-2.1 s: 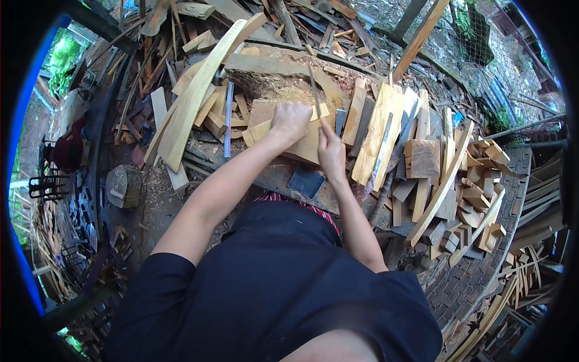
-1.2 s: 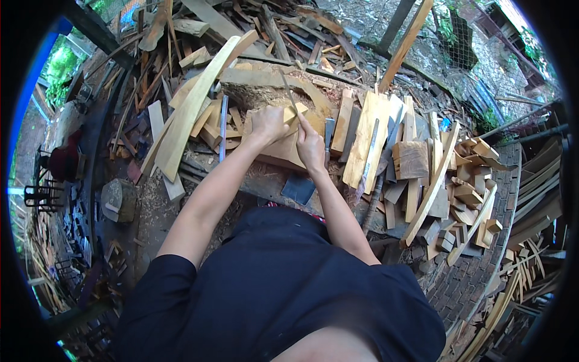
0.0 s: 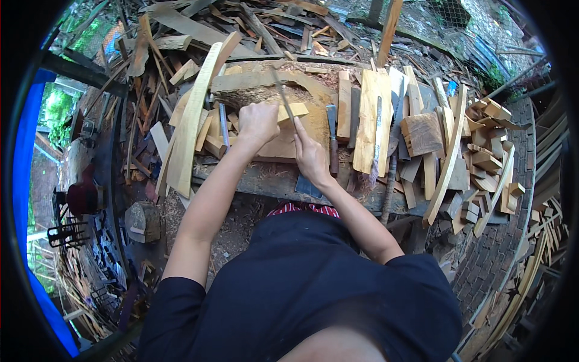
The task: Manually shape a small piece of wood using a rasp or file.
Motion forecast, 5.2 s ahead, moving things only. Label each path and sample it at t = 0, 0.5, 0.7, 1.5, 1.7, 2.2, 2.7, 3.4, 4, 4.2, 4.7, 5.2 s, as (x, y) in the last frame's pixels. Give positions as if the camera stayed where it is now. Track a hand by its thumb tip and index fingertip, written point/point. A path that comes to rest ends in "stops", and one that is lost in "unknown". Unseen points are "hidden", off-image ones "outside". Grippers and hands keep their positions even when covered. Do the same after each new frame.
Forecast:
small curved, pointed yellow wood block: (271, 116) (277, 113) (279, 114) (278, 110) (278, 110) (282, 121) (291, 126) (288, 130) (279, 126) stops
long flat metal file: (283, 96) (305, 99) (305, 103) (297, 92) (304, 95) (294, 98) (306, 106) (314, 108) (311, 101) (274, 98) (293, 94) (299, 104)
left hand: (272, 124)/(271, 112) (273, 124)/(268, 110) (274, 125)/(269, 111) (270, 118)/(264, 105) (273, 120)/(265, 105) (278, 127)/(277, 118) (284, 130)/(286, 128) (278, 133)/(281, 129) (276, 139)/(274, 120) (275, 139)/(275, 120) (276, 138)/(275, 119) (278, 134)/(274, 113)
right hand: (299, 131)/(300, 113) (307, 128)/(308, 117) (308, 124)/(309, 113) (302, 122)/(303, 112) (304, 123)/(306, 113) (310, 129)/(308, 117) (316, 139)/(314, 126) (310, 124)/(308, 125) (310, 122)/(313, 110) (304, 138)/(301, 120) (306, 132)/(303, 115) (312, 130)/(309, 119)

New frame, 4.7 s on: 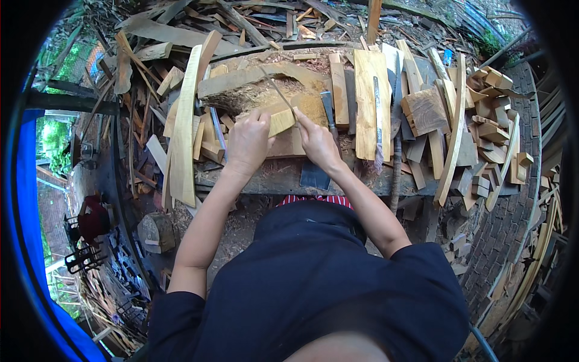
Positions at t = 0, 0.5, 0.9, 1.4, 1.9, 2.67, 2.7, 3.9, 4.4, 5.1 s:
long flat metal file: (278, 91) (287, 98) (265, 100) (262, 105) (285, 100) (264, 111) (270, 113) (261, 99) (270, 91) (277, 102)
left hand: (268, 140)/(264, 120) (269, 135)/(261, 115) (268, 138)/(260, 118) (260, 148)/(257, 123) (261, 146)/(266, 124) (250, 149)/(259, 130) (250, 150)/(259, 131) (257, 147)/(257, 125) (264, 134)/(260, 112) (255, 142)/(257, 121)
right hand: (298, 128)/(293, 110) (305, 123)/(301, 111) (299, 134)/(290, 116) (300, 138)/(291, 122) (305, 132)/(298, 116) (300, 139)/(292, 123) (301, 138)/(294, 122) (295, 134)/(288, 117) (298, 130)/(287, 107) (301, 131)/(293, 115)

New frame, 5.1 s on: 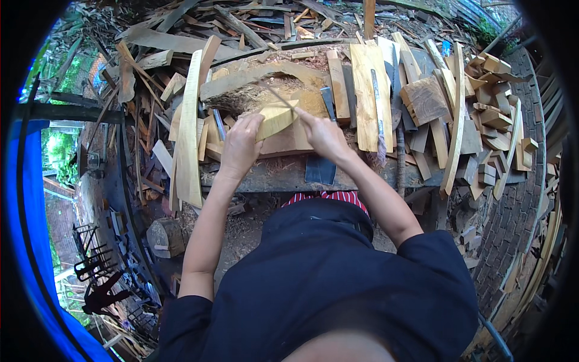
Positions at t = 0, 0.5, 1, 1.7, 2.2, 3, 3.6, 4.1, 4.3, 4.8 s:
small curved, pointed yellow wood block: (271, 120) (279, 117) (267, 121) (271, 119) (269, 119) (266, 126) (277, 123) (280, 125) stops
long flat metal file: (280, 97) (288, 95) (272, 106) (288, 88) (283, 95) (278, 90) (297, 104) (300, 108) (305, 105) (297, 93)
left hand: (259, 137)/(260, 116) (261, 137)/(268, 120) (250, 147)/(255, 124) (252, 148)/(257, 123) (250, 147)/(255, 124) (256, 144)/(251, 122) (261, 139)/(264, 118) (262, 145)/(264, 122) (262, 143)/(263, 121) (268, 141)/(267, 120)
right hand: (304, 125)/(295, 109) (309, 123)/(302, 109) (301, 126)/(292, 112) (307, 119)/(301, 106) (308, 123)/(304, 109) (300, 123)/(296, 105) (312, 132)/(309, 120) (314, 136)/(311, 122) (314, 131)/(312, 117) (312, 123)/(308, 111)

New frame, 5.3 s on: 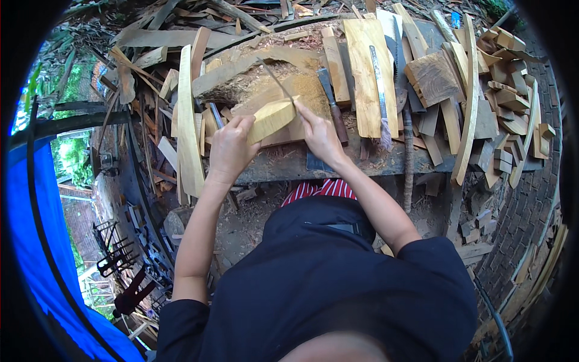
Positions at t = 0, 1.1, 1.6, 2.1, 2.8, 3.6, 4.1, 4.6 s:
small curved, pointed yellow wood block: (269, 120) (273, 138) (262, 138) (268, 108) (255, 118) stops
long flat metal file: (278, 82) (304, 82) (294, 83) (298, 102) (214, 136) (209, 122) (204, 130) (247, 81)
left hand: (257, 141)/(253, 120) (253, 175)/(248, 156) (237, 164)/(230, 142) (265, 119)/(284, 115) (232, 124)/(262, 117) (235, 121)/(258, 117) (233, 122)/(256, 113) (236, 124)/(259, 117)
right hand: (304, 115)/(299, 101) (311, 103)/(308, 111) (299, 111)/(305, 114) (290, 117)/(284, 126) (263, 150)/(246, 137) (258, 139)/(240, 127) (254, 141)/(234, 130) (275, 102)/(268, 93)

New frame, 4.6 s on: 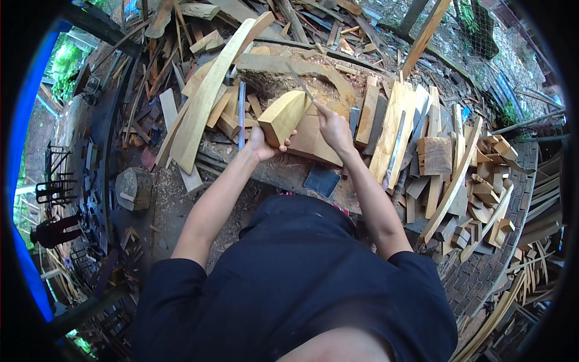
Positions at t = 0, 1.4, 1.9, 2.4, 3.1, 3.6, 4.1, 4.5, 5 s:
small curved, pointed yellow wood block: (284, 116) (282, 118) (276, 124) (273, 127) (273, 123) (273, 127) (276, 125) (283, 133) (279, 127)
long flat metal file: (301, 84) (274, 96) (286, 94) (295, 99) (270, 94) (274, 94) (312, 92) (321, 97) (274, 105)
left hand: (266, 115)/(288, 120) (264, 118)/(280, 124) (257, 124)/(274, 129) (253, 127)/(280, 133) (255, 127)/(280, 129) (257, 129)/(283, 132) (259, 130)/(282, 135) (268, 133)/(267, 128) (255, 125)/(268, 126)
right hand: (316, 115)/(312, 105) (306, 125)/(298, 113) (310, 123)/(304, 112) (307, 122)/(301, 110) (296, 125)/(290, 110) (303, 125)/(299, 114) (324, 121)/(321, 111) (333, 122)/(332, 111) (306, 140)/(297, 123)

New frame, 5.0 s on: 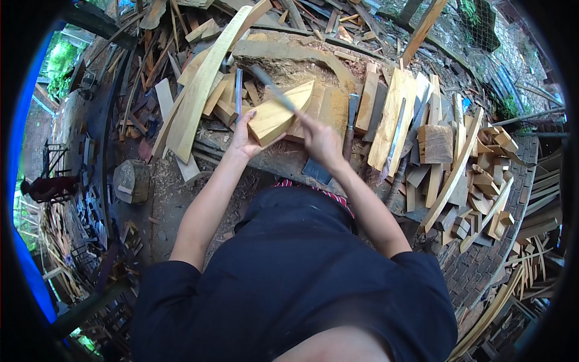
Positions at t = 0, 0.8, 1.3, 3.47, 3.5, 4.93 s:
long flat metal file: (274, 90) (269, 106) (267, 91) (269, 89) (266, 92) hidden
left hand: (254, 111)/(267, 112) (250, 108)/(262, 111) (270, 115)/(270, 106) (270, 114)/(272, 108) (268, 113)/(271, 109) (256, 123)/(276, 123)
right hand: (306, 125)/(298, 108) (297, 118)/(290, 105) (300, 124)/(294, 109) (308, 117)/(302, 104) (305, 118)/(298, 105) (509, 182)/(512, 177)

